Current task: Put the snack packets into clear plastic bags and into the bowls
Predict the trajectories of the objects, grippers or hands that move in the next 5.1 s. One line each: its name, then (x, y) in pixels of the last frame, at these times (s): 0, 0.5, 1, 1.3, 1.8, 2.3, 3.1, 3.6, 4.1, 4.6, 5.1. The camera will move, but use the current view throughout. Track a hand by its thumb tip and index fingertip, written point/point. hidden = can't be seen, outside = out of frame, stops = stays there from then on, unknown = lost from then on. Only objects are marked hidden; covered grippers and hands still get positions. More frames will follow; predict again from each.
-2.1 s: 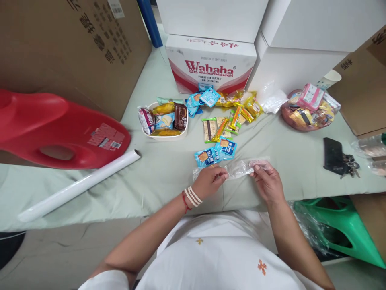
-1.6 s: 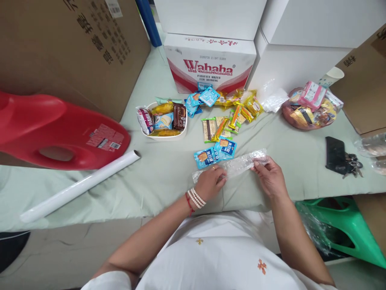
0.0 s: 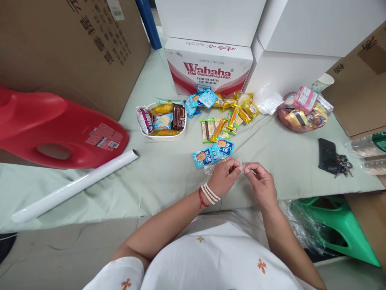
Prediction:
clear plastic bag: (239, 168) (241, 167) (234, 171) (234, 171) (231, 174) (233, 171) (237, 166) (240, 163) (242, 164) (245, 164) (247, 160)
left hand: (243, 167)/(241, 171) (241, 164)/(239, 170) (214, 147)/(218, 151) (235, 171)/(228, 172) (217, 158)/(211, 163) (225, 186)/(220, 186) (225, 186)/(225, 187) (235, 190)/(238, 177) (235, 185)/(236, 175) (247, 174)/(249, 173) (251, 171)/(250, 172)
right hand: (246, 170)/(246, 171) (250, 168)/(249, 168) (254, 152)/(256, 155) (258, 144)/(253, 148) (244, 166)/(246, 170) (244, 157)/(246, 160) (248, 155)/(250, 159) (261, 163)/(263, 165) (252, 170)/(251, 171) (253, 169)/(253, 171) (253, 170)/(251, 174)

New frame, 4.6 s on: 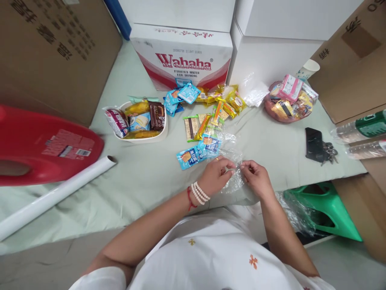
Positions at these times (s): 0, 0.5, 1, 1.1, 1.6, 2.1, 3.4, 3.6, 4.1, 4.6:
clear plastic bag: (231, 161) (233, 157) (230, 155) (230, 155) (228, 161) (229, 164) (215, 180) (213, 177) (219, 175) (213, 170)
left hand: (233, 172)/(235, 170) (238, 168)/(237, 169) (231, 168)/(231, 169) (232, 168)/(231, 170) (231, 169)/(228, 171) (226, 166)/(221, 168) (192, 159)/(191, 167) (179, 162)/(180, 169) (194, 173)/(201, 170) (188, 166)/(188, 168)
right hand: (240, 166)/(240, 167) (239, 167)/(238, 171) (235, 169)/(235, 175) (234, 169)/(235, 175) (233, 170)/(234, 176) (238, 170)/(240, 176) (240, 162)/(242, 166) (244, 168)/(246, 169) (240, 165)/(229, 147) (231, 153)/(231, 156)

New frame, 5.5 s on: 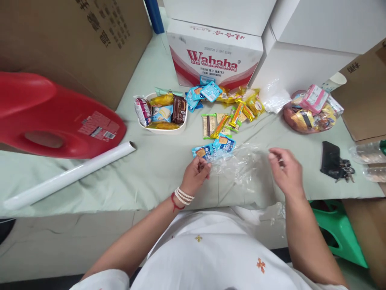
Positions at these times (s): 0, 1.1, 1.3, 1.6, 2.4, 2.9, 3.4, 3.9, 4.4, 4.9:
clear plastic bag: (238, 168) (236, 172) (241, 178) (241, 180) (240, 178) (237, 174) (234, 179) (231, 185) (236, 183) (230, 182)
green-edged cracker packet: (224, 125) (224, 125) (224, 125) (224, 125) (224, 125) (224, 125) (224, 120) (204, 116) (225, 110) (205, 119)
orange-yellow snack stick: (220, 126) (220, 126) (220, 126) (220, 126) (220, 126) (254, 122) stops
orange-yellow snack stick: (236, 114) (236, 114) (236, 114) (236, 114) (236, 114) (237, 106) (239, 111) stops
left hand: (213, 164)/(205, 167) (217, 175)/(225, 175) (217, 180)/(226, 172) (218, 193)/(221, 173) (218, 198)/(221, 180) (216, 198)/(220, 181) (216, 198)/(220, 182) (217, 198)/(218, 177) (217, 198)/(216, 176) (213, 192)/(216, 174)
right hand: (262, 157)/(263, 151) (254, 195)/(246, 200) (271, 198)/(263, 203) (285, 185)/(278, 183) (248, 138)/(241, 136) (232, 110)/(239, 102) (222, 125)/(230, 122) (203, 128)/(208, 121) (218, 123)/(225, 120) (210, 131)/(212, 120)

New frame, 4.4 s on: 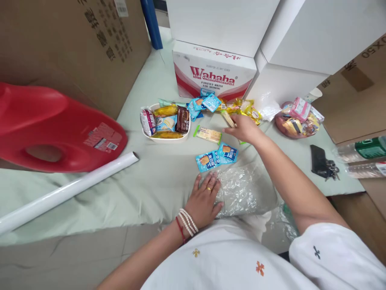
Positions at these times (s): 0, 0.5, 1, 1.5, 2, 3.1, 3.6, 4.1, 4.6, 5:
clear plastic bag: (241, 187) (236, 187) (235, 192) (233, 188) (229, 185) (231, 176) (229, 179) (236, 173) (232, 174) (226, 170)
green-edged cracker packet: (208, 135) (208, 130) (229, 179) (221, 182) (227, 182) (228, 175) (228, 179) (230, 172) (233, 174) (231, 168)
green-edged cracker packet: (228, 119) (208, 128) (229, 176) (220, 180) (227, 180) (228, 174) (228, 177) (230, 170) (232, 172) (226, 168)
left hand: (224, 204)/(222, 182) (220, 197)/(222, 180) (213, 189)/(218, 169) (205, 199)/(208, 176) (196, 201)/(201, 202) (211, 183)/(216, 181) (199, 177)/(194, 172) (226, 178)/(229, 175) (226, 177)/(223, 166) (227, 172)/(222, 166)
right hand: (222, 131)/(227, 128) (214, 138)/(215, 128) (240, 188)/(231, 176) (230, 187)/(223, 176) (254, 206)/(248, 207) (224, 185)/(218, 185) (224, 192)/(215, 192) (233, 189)/(227, 189) (242, 171)/(240, 173) (224, 193)/(225, 171)

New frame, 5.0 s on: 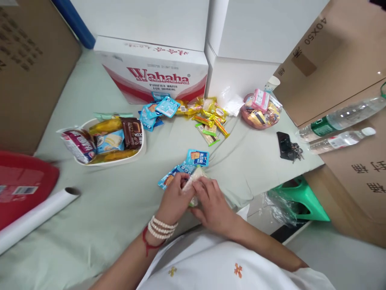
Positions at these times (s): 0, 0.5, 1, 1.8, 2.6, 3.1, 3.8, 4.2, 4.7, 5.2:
clear plastic bag: (194, 181) (293, 123) (285, 115) (274, 102) stops
clear plastic bag: hidden hidden hidden (234, 106) (196, 184) (193, 185) (198, 195) (191, 195) (193, 190) (199, 196)
green-edged cracker packet: (194, 181) (293, 126) (284, 116) (271, 102) stops
green-edged cracker packet: (194, 179) (293, 121) (286, 113) (277, 101) stops
left hand: (194, 184)/(189, 177) (146, 218)/(140, 209) (147, 233)/(145, 224) (137, 242)/(139, 231) (190, 191)/(189, 197) (193, 188)/(193, 191) (179, 194)/(179, 200) (185, 193)/(182, 201) (186, 195)/(186, 202) (183, 193)/(183, 200)
right hand: (194, 208)/(191, 184) (299, 126)/(301, 115) (274, 89)/(277, 89) (238, 106)/(239, 108) (204, 184)/(204, 189) (199, 194)/(198, 194) (216, 180)/(219, 184) (196, 192)/(202, 196) (202, 188)/(205, 195) (205, 189)/(209, 195)

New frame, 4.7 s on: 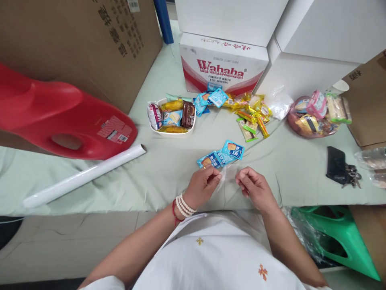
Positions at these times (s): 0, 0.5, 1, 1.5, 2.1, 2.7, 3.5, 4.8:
clear plastic bag: (229, 174) (233, 181) (231, 170) (229, 172) (229, 173) (235, 175) (236, 182) (227, 166)
left hand: (222, 176)/(219, 182) (221, 173)/(218, 179) (230, 175)/(224, 180) (221, 178)/(217, 183) (207, 160)/(204, 159) (227, 170)/(225, 171) (227, 165)/(223, 168) (216, 170)/(211, 173)
right hand: (239, 174)/(237, 182) (240, 176)/(240, 184) (237, 178)/(237, 185) (234, 171)/(235, 176) (252, 203)/(249, 200) (230, 163)/(229, 160) (230, 159)/(229, 161) (238, 156)/(239, 162)

